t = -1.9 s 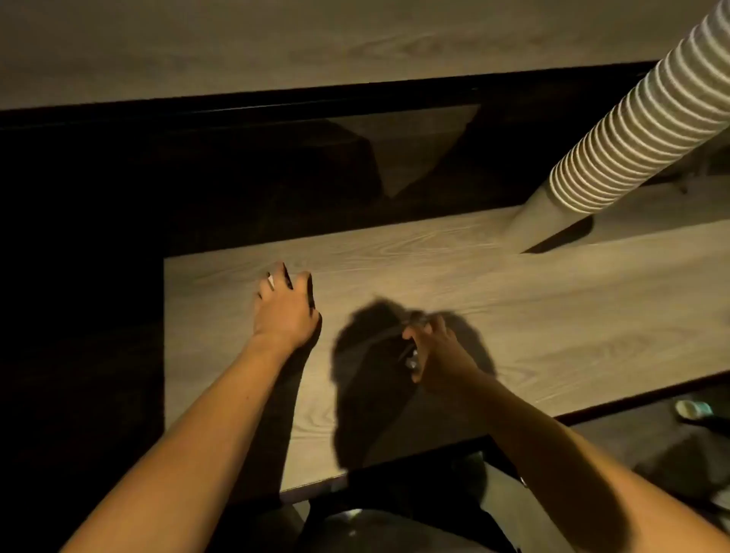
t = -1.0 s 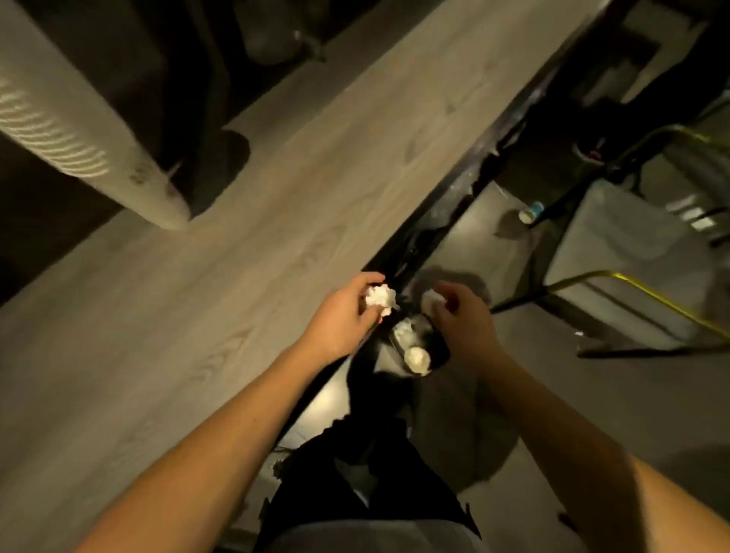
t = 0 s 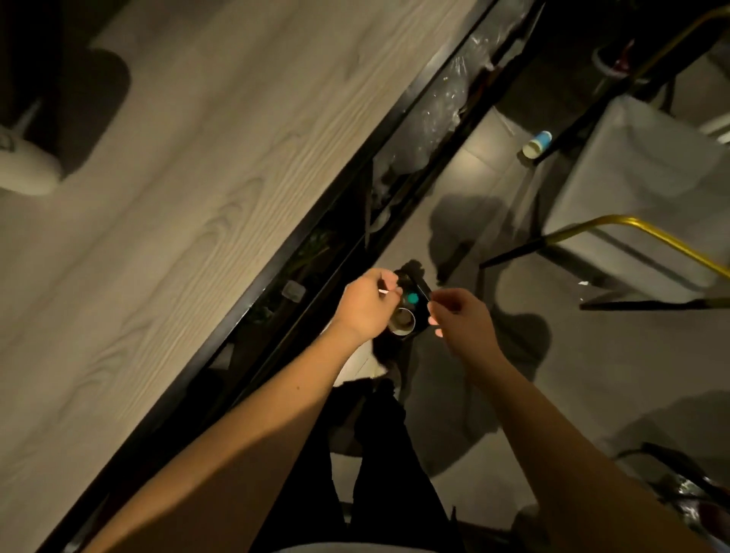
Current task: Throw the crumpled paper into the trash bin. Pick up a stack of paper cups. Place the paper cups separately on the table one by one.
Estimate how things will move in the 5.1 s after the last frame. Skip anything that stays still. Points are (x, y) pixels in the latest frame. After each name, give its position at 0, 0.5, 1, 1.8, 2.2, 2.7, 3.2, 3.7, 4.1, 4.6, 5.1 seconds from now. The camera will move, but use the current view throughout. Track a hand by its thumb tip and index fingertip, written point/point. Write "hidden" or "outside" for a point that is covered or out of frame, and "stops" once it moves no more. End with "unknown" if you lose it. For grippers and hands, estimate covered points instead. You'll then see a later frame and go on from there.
left hand: (397, 290)/(395, 285) (67, 286)/(51, 277) outside unknown
right hand: (430, 304)/(429, 295) (120, 297)/(105, 289) outside outside unknown

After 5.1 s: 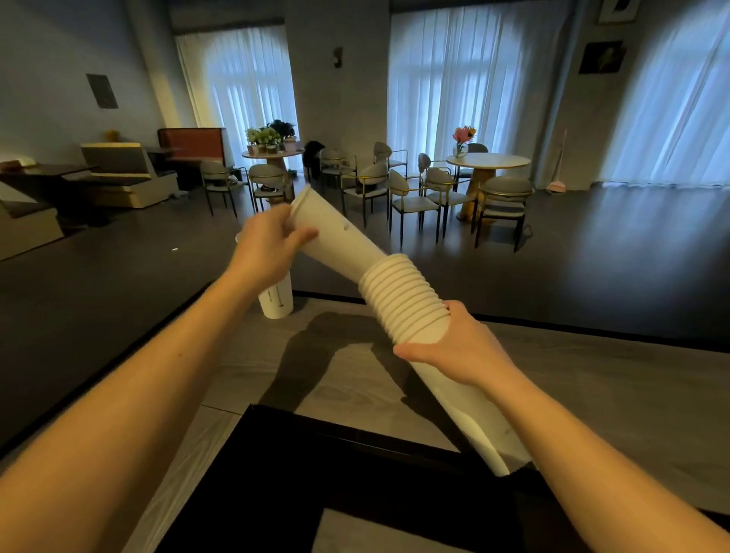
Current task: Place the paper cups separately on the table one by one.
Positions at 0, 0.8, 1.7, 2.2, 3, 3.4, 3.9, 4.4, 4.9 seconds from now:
stack of white paper cups: (443, 363) (436, 348) (504, 371) (481, 357) (533, 374) (567, 380) (569, 372) (595, 374) (626, 391)
white paper cup: (336, 236) (318, 276) stops
white paper cup: hidden hidden (386, 264) (372, 278) stops
white paper cup: hidden hidden hidden hidden (439, 250) (437, 295) (434, 286) (432, 276) (432, 276)
white paper cup: hidden hidden hidden hidden hidden hidden hidden (542, 273) (508, 299)
left hand: (316, 227)/(304, 230) (333, 255)/(326, 219) (380, 231)/(373, 232) (379, 260)/(379, 250) (438, 225)/(438, 224) (448, 271)/(444, 267) (454, 257)/(448, 236) (545, 281)/(541, 276) (517, 277)/(512, 274)
right hand: (394, 349)/(433, 305) (390, 334)/(426, 295) (452, 354)/(487, 307) (437, 343)/(471, 300) (479, 364)/(504, 303) (514, 359)/(544, 311) (519, 352)/(548, 304) (540, 363)/(565, 301) (564, 367)/(595, 319)

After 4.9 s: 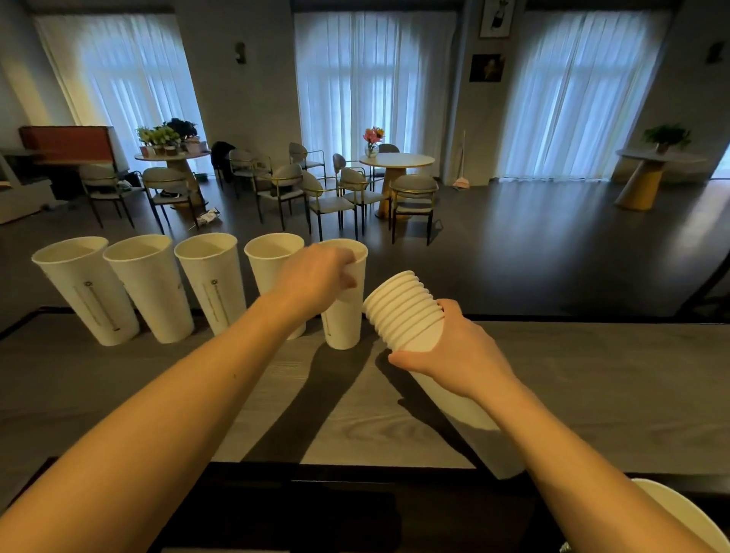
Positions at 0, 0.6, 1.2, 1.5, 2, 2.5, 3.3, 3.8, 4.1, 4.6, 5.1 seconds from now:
stack of white paper cups: (445, 372) (484, 368) (544, 372) (559, 368) (549, 366) (566, 373) (607, 373) (639, 375) (680, 391) (694, 404) (679, 392)
white paper cup: hidden hidden (447, 258) (412, 298) (403, 292) (403, 283) stops
left hand: (352, 274)/(348, 270) (377, 231)/(372, 218) (449, 233)/(440, 224) (425, 271)/(416, 265) (417, 258)/(416, 232) (525, 290)/(529, 309) (483, 275)/(476, 260) (607, 255)/(597, 281) (646, 302)/(638, 314) (574, 285)/(570, 283) (580, 264)/(568, 232)
right hand: (389, 358)/(424, 307) (428, 350)/(458, 297) (495, 365)/(507, 299) (505, 353)/(524, 296) (496, 352)/(514, 295) (507, 360)/(523, 295) (550, 350)/(569, 300) (577, 351)/(590, 296) (609, 370)/(618, 300) (622, 374)/(642, 323) (612, 359)/(627, 312)

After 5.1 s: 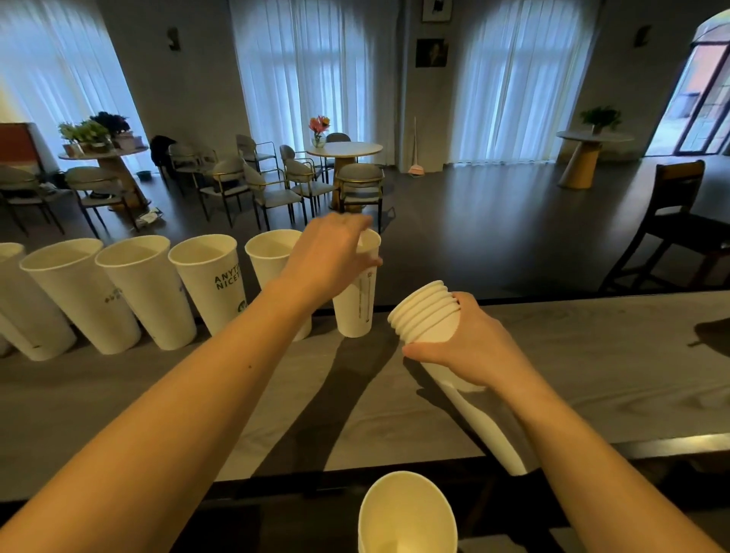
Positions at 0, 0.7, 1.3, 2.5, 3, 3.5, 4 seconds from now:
stack of white paper cups: (464, 376) (506, 392) (514, 392) (573, 416) (587, 407) (559, 402) (360, 410)
white paper cup: (357, 287) (348, 274) stops
white paper cup: hidden (432, 268) (420, 287) (410, 281) stops
white paper cup: hidden hidden hidden (509, 289) (496, 290) (492, 282) (420, 298)
left hand: (380, 253)/(372, 220) (449, 261)/(442, 250) (444, 274)/(432, 251) (512, 259)/(505, 271) (515, 269)/(510, 260) (530, 237)/(520, 194) (294, 274)/(304, 325)
right hand: (400, 349)/(435, 298) (429, 358)/(469, 289) (452, 350)/(487, 309) (498, 362)/(532, 315) (515, 345)/(559, 318) (488, 340)/(528, 309) (247, 357)/(317, 304)

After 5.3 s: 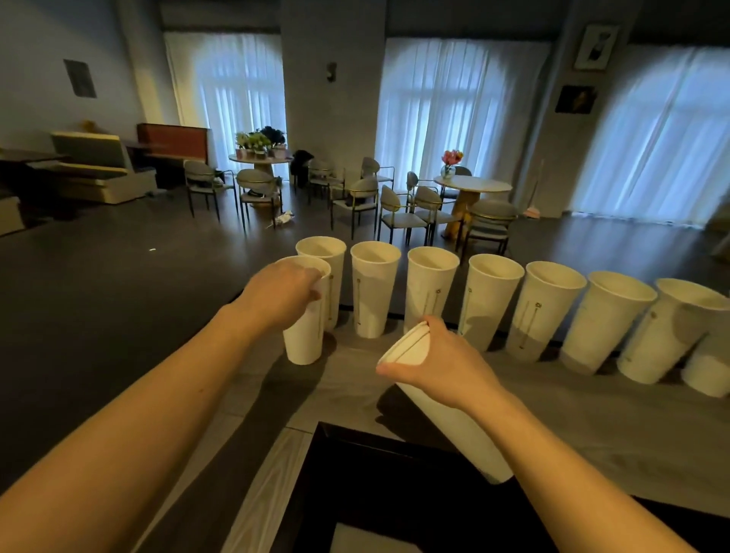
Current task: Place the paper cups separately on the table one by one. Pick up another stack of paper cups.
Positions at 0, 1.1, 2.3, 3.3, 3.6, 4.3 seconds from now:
stack of white paper cups: (447, 401) (462, 403) hidden hidden hidden hidden
white paper cup: hidden (422, 327) (369, 322) (351, 312) stops
white paper cup: hidden hidden (429, 330) (397, 316) stops
left hand: (320, 290)/(319, 284) (431, 342)/(435, 355) (388, 309)/(389, 292) outside outside outside
right hand: (376, 366)/(411, 323) (391, 371)/(423, 321) (415, 313)/(458, 279) outside outside outside

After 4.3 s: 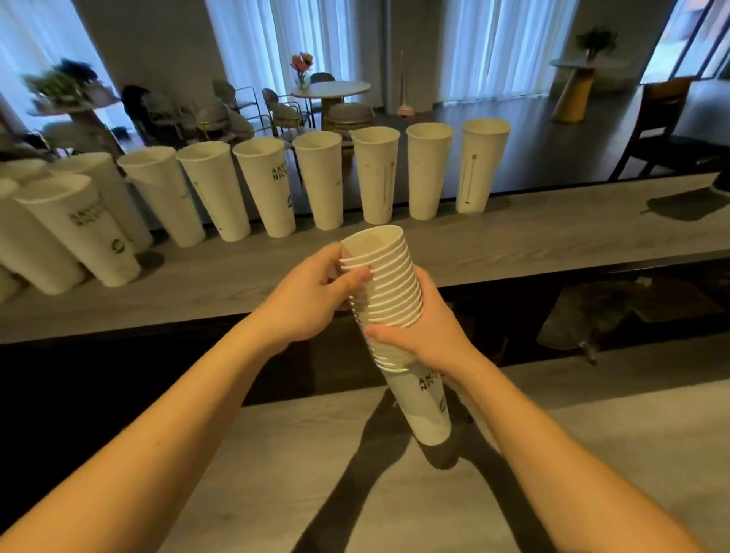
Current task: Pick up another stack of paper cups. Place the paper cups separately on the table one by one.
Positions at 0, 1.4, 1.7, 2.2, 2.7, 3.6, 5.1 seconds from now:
stack of white paper cups with green logo: (397, 333) (266, 263) (262, 259) (255, 258) (271, 270) (299, 269) (379, 274)
white paper cup: hidden (127, 186) (153, 226) (143, 225) (129, 218) stops
white paper cup: hidden hidden hidden hidden hidden (216, 216) (200, 192)
left hand: (367, 266)/(366, 271) (130, 169)/(117, 171) (160, 210)/(150, 204) (158, 186)/(132, 143) (195, 177)/(213, 180) (219, 190)/(220, 179) (287, 189)/(290, 181)
right hand: (362, 331)/(389, 265) (215, 232)/(246, 173) (216, 227)/(248, 166) (207, 229)/(241, 166) (213, 251)/(235, 185) (251, 242)/(275, 180) (321, 245)/(345, 187)

